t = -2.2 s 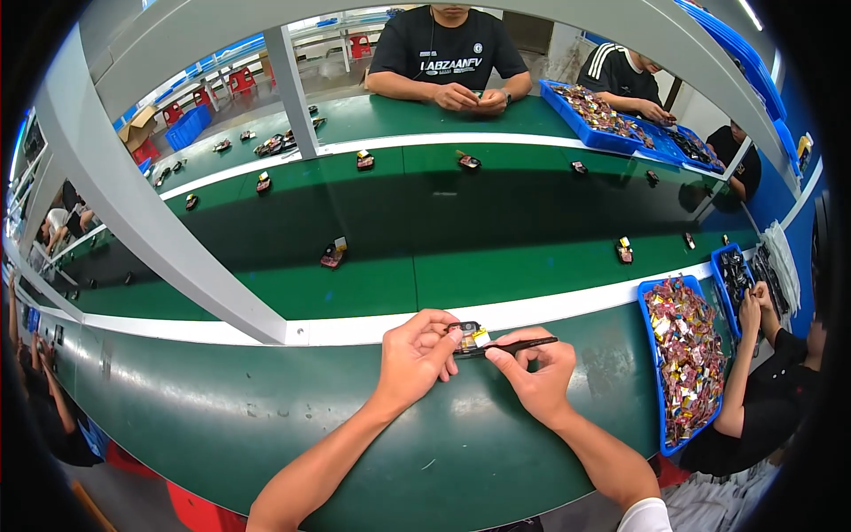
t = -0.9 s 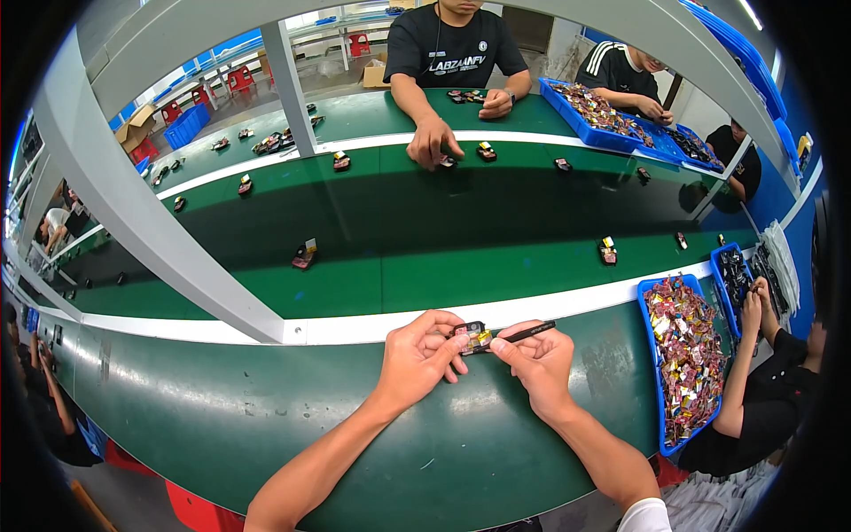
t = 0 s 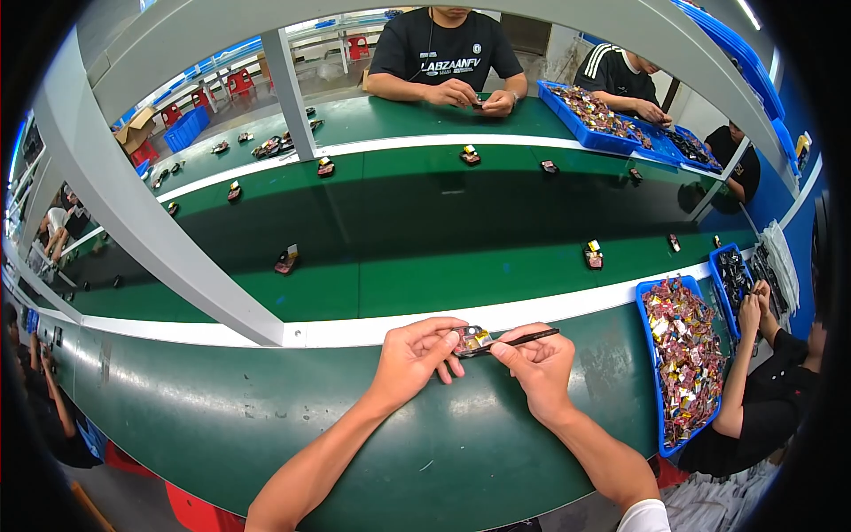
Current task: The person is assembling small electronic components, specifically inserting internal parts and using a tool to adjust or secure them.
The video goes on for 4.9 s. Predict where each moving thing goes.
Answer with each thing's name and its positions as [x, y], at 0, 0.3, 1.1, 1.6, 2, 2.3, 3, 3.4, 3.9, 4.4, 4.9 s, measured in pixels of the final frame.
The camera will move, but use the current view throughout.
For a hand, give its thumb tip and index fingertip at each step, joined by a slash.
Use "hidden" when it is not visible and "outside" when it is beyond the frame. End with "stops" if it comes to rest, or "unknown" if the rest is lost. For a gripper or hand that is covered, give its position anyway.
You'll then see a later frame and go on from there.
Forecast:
black tweezers: [519, 340] [519, 338] [517, 343] [514, 348] [511, 351] [510, 355] [498, 383] [490, 371] [477, 367] stops
small black electronic module: [471, 340] [471, 341] [470, 341] [468, 343] [467, 344] [468, 345] [461, 350] [405, 306] [322, 259] hidden hidden
left hand: [456, 336]/[467, 325] [454, 336]/[468, 325] [453, 337]/[467, 323] [450, 335]/[466, 326] [452, 338]/[463, 328] [452, 338]/[463, 329] [460, 347]/[462, 335] [418, 302]/[417, 296] [330, 244]/[318, 232] [358, 246]/[355, 225] [354, 249]/[350, 230]

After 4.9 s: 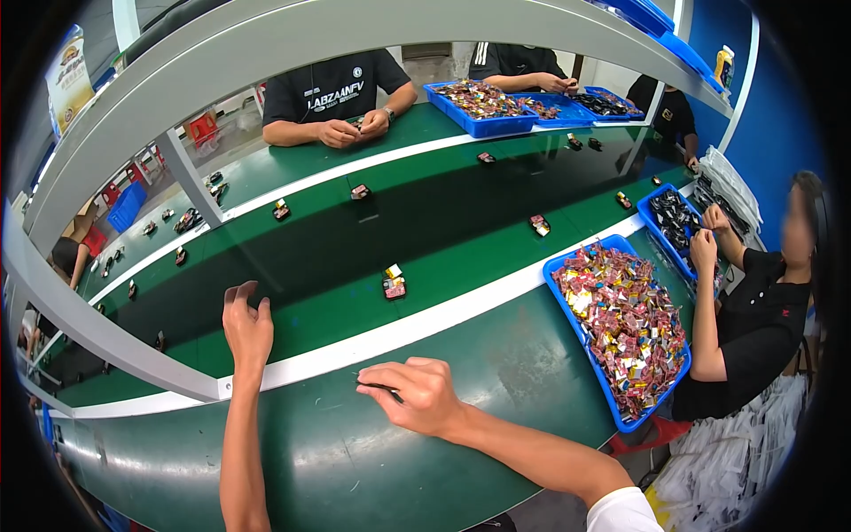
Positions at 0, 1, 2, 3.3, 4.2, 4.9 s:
black tweezers: [379, 387] [380, 385] [388, 370] [410, 351] [413, 357] [413, 363]
small black electronic module: [394, 282] [372, 291] [323, 362] [332, 380] [326, 378] [317, 380]
left hand: [261, 302]/[255, 285] [368, 296]/[357, 317] [335, 353]/[337, 347] [364, 369]/[367, 358] [359, 363]/[370, 358] [355, 365]/[367, 357]
right hand: [367, 386]/[370, 381] [368, 386]/[370, 380] [373, 381]/[378, 373] [392, 362]/[397, 358] [392, 368]/[397, 361] [390, 374]/[394, 368]

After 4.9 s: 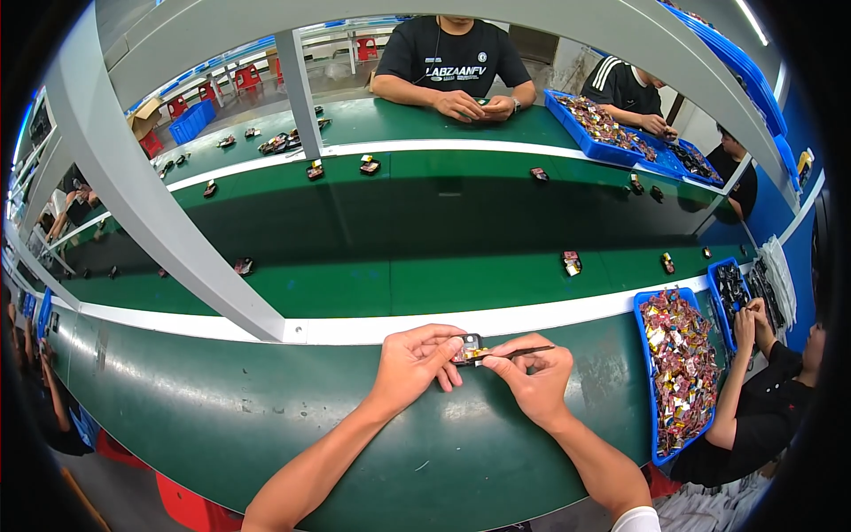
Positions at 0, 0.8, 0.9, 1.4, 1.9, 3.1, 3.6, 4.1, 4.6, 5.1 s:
black tweezers: [516, 352] [513, 353] [513, 353] [509, 364] [508, 372] [497, 381] [492, 372] [492, 364] [501, 358] [498, 351]
small black electronic module: [467, 350] [464, 350] [465, 351] [465, 350] [466, 349] [476, 350] [456, 327] [387, 262] [279, 265] [279, 265]
small black electronic module: [572, 263] [572, 263] [572, 263] [572, 263] [572, 263] [572, 263] [572, 263] [572, 263] [489, 270] [479, 274]
left hand: [458, 341]/[466, 335] [457, 341]/[464, 337] [456, 339]/[464, 337] [456, 340]/[463, 335] [461, 347]/[465, 336] [458, 349]/[458, 340] [436, 327]/[435, 318] [362, 243]/[348, 241] [489, 259]/[485, 248] [464, 262]/[457, 260]
right hand: [490, 358]/[496, 353] [488, 357]/[496, 358] [488, 357]/[496, 354] [481, 365]/[488, 360] [481, 368]/[486, 368] [475, 374]/[476, 374] [476, 367]/[482, 366] [476, 360]/[484, 356] [482, 358]/[490, 352] [482, 353]/[490, 348]

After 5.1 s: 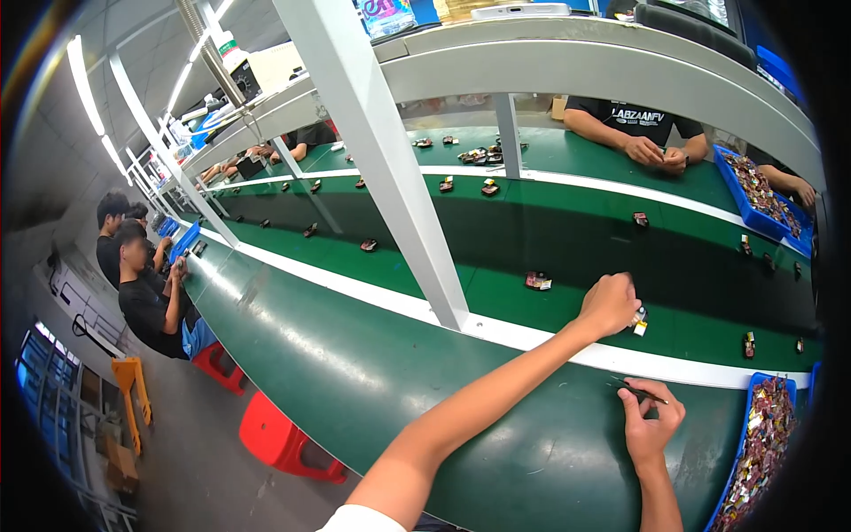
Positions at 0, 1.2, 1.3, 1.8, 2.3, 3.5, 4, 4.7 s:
black tweezers: [638, 391] [648, 393] [649, 393] [647, 395] [639, 387] [655, 387] stops
small black electronic module: [638, 321] [612, 357] [613, 355] [615, 356] [614, 353] [631, 365] stops
left hand: [632, 304]/[626, 302] [615, 349]/[615, 350] [615, 349]/[615, 349] [614, 350]/[615, 348] [601, 356]/[602, 355] [619, 366]/[619, 366] stops

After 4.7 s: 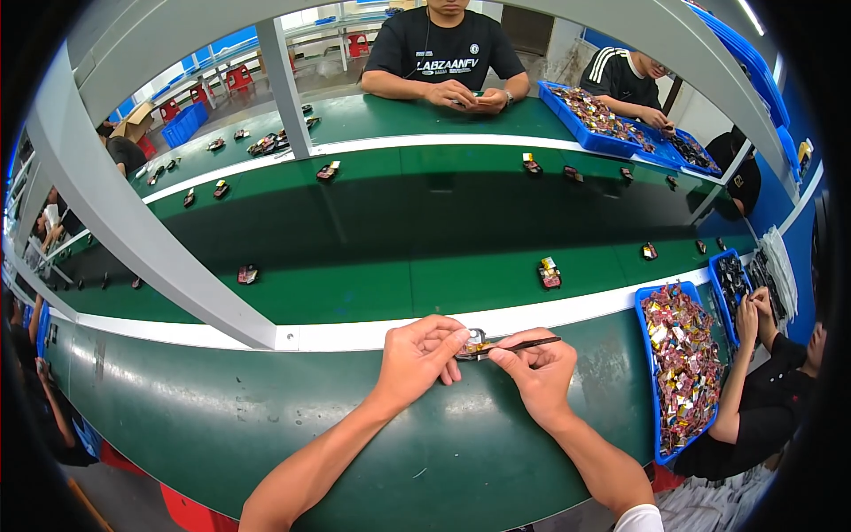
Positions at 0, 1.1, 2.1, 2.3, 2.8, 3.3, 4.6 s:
black tweezers: [519, 346] [516, 347] [517, 359] [521, 369] [486, 369] [490, 352] [508, 335]
small black electronic module: [471, 343] [469, 344] [477, 345] [490, 345] [518, 347] [482, 335] [280, 276]
small black electronic module: [549, 273] [549, 273] [549, 273] [549, 273] [549, 273] [549, 273] [512, 296]
left hand: [466, 334]/[466, 335] [463, 334]/[465, 333] [464, 332]/[466, 333] [469, 332]/[470, 334] [450, 339]/[448, 331] [408, 297]/[408, 297] [444, 288]/[421, 298]
right hand: [495, 351]/[502, 344] [492, 352]/[501, 346] [491, 360]/[499, 355] [492, 362]/[498, 362] [472, 365]/[475, 363] [473, 349]/[482, 342] [488, 338]/[521, 369]

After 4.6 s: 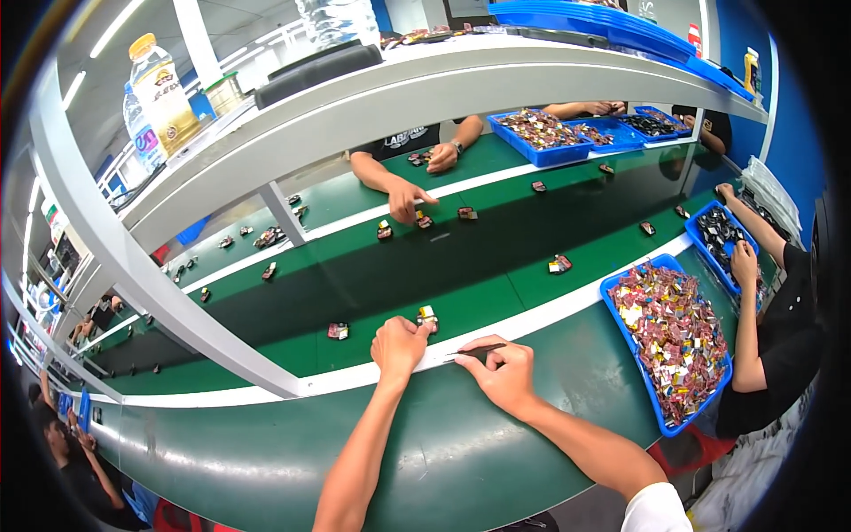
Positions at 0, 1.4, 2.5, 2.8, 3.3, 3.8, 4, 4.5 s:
black tweezers: [479, 351] [490, 353] [494, 347] [495, 349] [495, 355] stops
small black electronic module: [427, 319] [438, 358] stops
left hand: [429, 325]/[413, 338] [445, 356]/[445, 353] [450, 361]/[451, 355] [449, 356]/[454, 355] stops
right hand: [462, 357]/[497, 377] [474, 362]/[480, 354] stops

